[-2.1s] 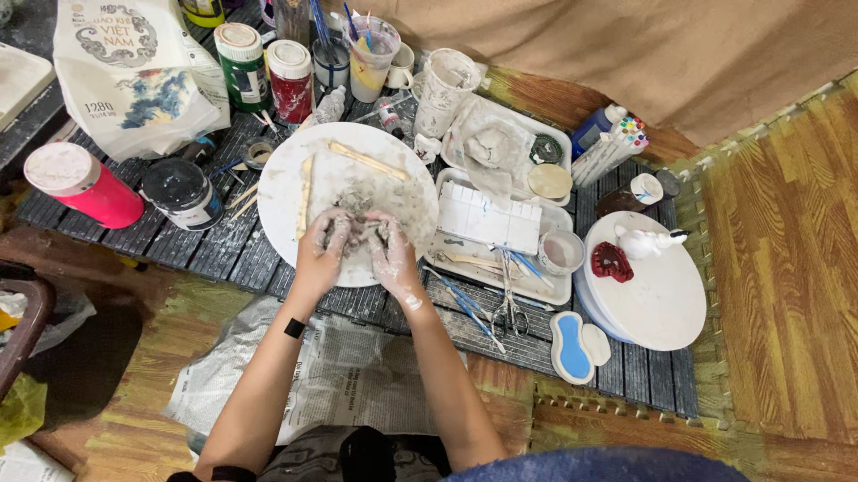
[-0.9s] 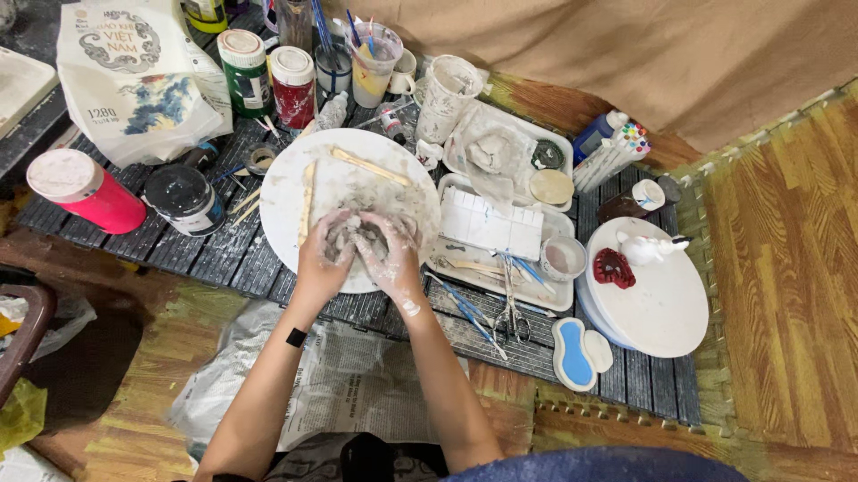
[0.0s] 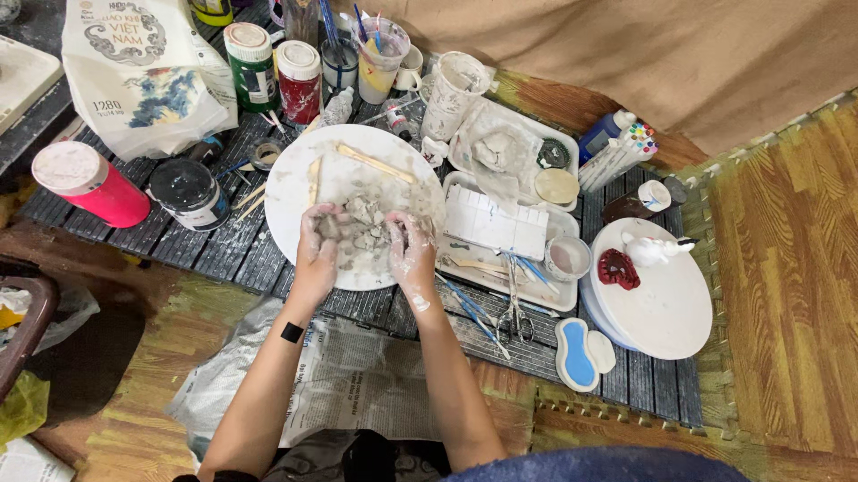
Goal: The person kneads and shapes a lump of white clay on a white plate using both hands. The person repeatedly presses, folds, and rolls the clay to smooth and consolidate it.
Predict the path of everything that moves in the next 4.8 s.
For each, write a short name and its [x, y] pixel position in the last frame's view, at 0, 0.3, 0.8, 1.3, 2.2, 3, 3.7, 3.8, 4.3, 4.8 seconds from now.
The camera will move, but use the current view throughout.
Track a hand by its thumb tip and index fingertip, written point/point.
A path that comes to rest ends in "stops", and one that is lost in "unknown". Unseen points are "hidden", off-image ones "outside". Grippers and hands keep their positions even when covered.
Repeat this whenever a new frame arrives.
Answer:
left hand: [335, 243]/[332, 208] [359, 243]/[347, 210] [364, 243]/[361, 227] [360, 238]/[355, 222] [364, 239]/[360, 218] [365, 235]/[359, 223] [361, 234]/[359, 221] [361, 236]/[361, 224] [372, 241]/[368, 225] [370, 239]/[365, 231]
right hand: [392, 226]/[387, 216] [377, 234]/[378, 217] [376, 239]/[377, 223] [373, 234]/[374, 220] [379, 234]/[382, 228] [376, 235]/[381, 231] [375, 236]/[380, 229] [377, 237]/[382, 223] stops

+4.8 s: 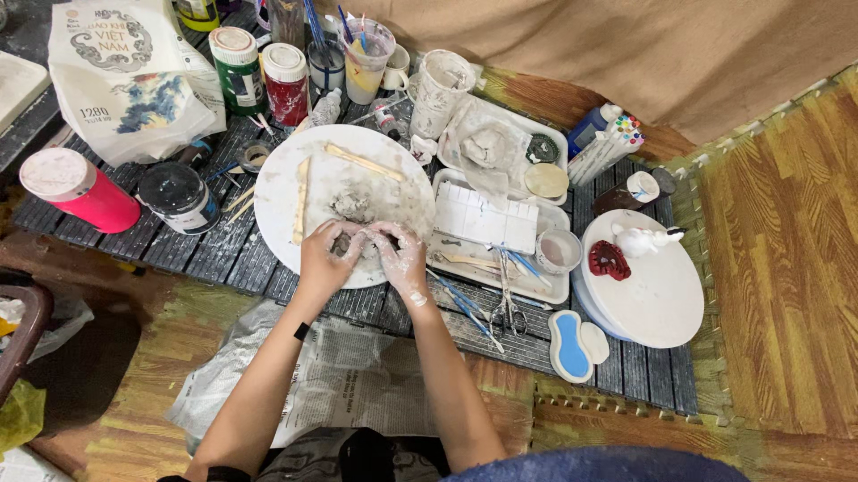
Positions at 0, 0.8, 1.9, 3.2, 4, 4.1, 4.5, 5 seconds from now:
lump of white-grey clay: [357, 224] [366, 229] [352, 221] [367, 216] [357, 219] [356, 216] [375, 224] [379, 230]
left hand: [363, 239]/[358, 231] [348, 238]/[343, 198] [277, 259]/[256, 210] [311, 250]/[295, 216] [318, 247]/[298, 218] [322, 250]/[300, 222] [395, 250]/[380, 211] [387, 244]/[383, 227]
right hand: [375, 234]/[374, 227] [407, 216]/[399, 199] [315, 226]/[328, 205] [365, 222]/[361, 201] [316, 220]/[344, 200] [354, 207]/[373, 173] [458, 177]/[434, 175] [453, 172]/[431, 175]

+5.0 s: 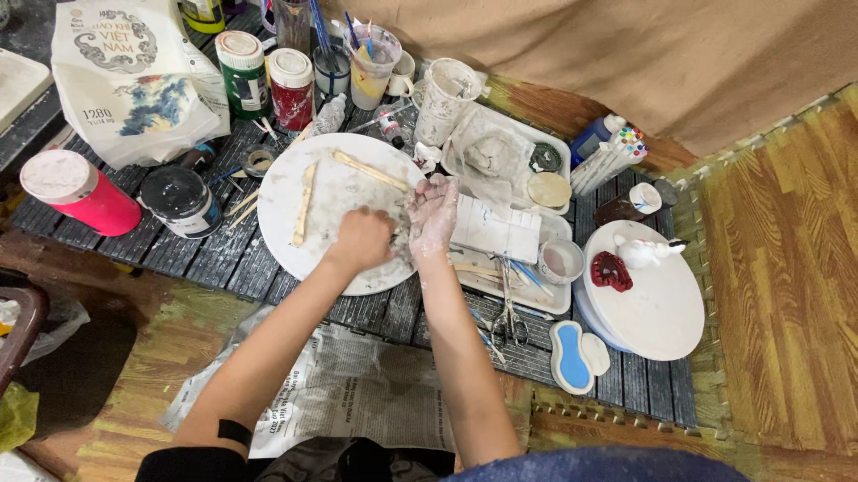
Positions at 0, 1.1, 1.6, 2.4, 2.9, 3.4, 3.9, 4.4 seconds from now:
lump of white-grey clay: [381, 236] [346, 220] [376, 209] [362, 218] [356, 211] [360, 215] stops
flat wooden stick: [304, 204] [304, 204] [304, 204] [304, 204] [304, 204] [304, 204] [261, 202] [283, 188]
left hand: [389, 250]/[385, 233] [317, 220]/[309, 194] [324, 232]/[319, 209] [357, 232]/[353, 204] [355, 223]/[351, 197] [343, 211]/[342, 188] [344, 207]/[343, 191] [349, 233]/[352, 189]
right hand: [457, 180]/[435, 182] [330, 208]/[343, 210] [355, 218]/[366, 195] [371, 221]/[371, 199] [371, 213]/[365, 194] [354, 231]/[369, 201] [358, 224]/[367, 209] [382, 220]/[384, 200]

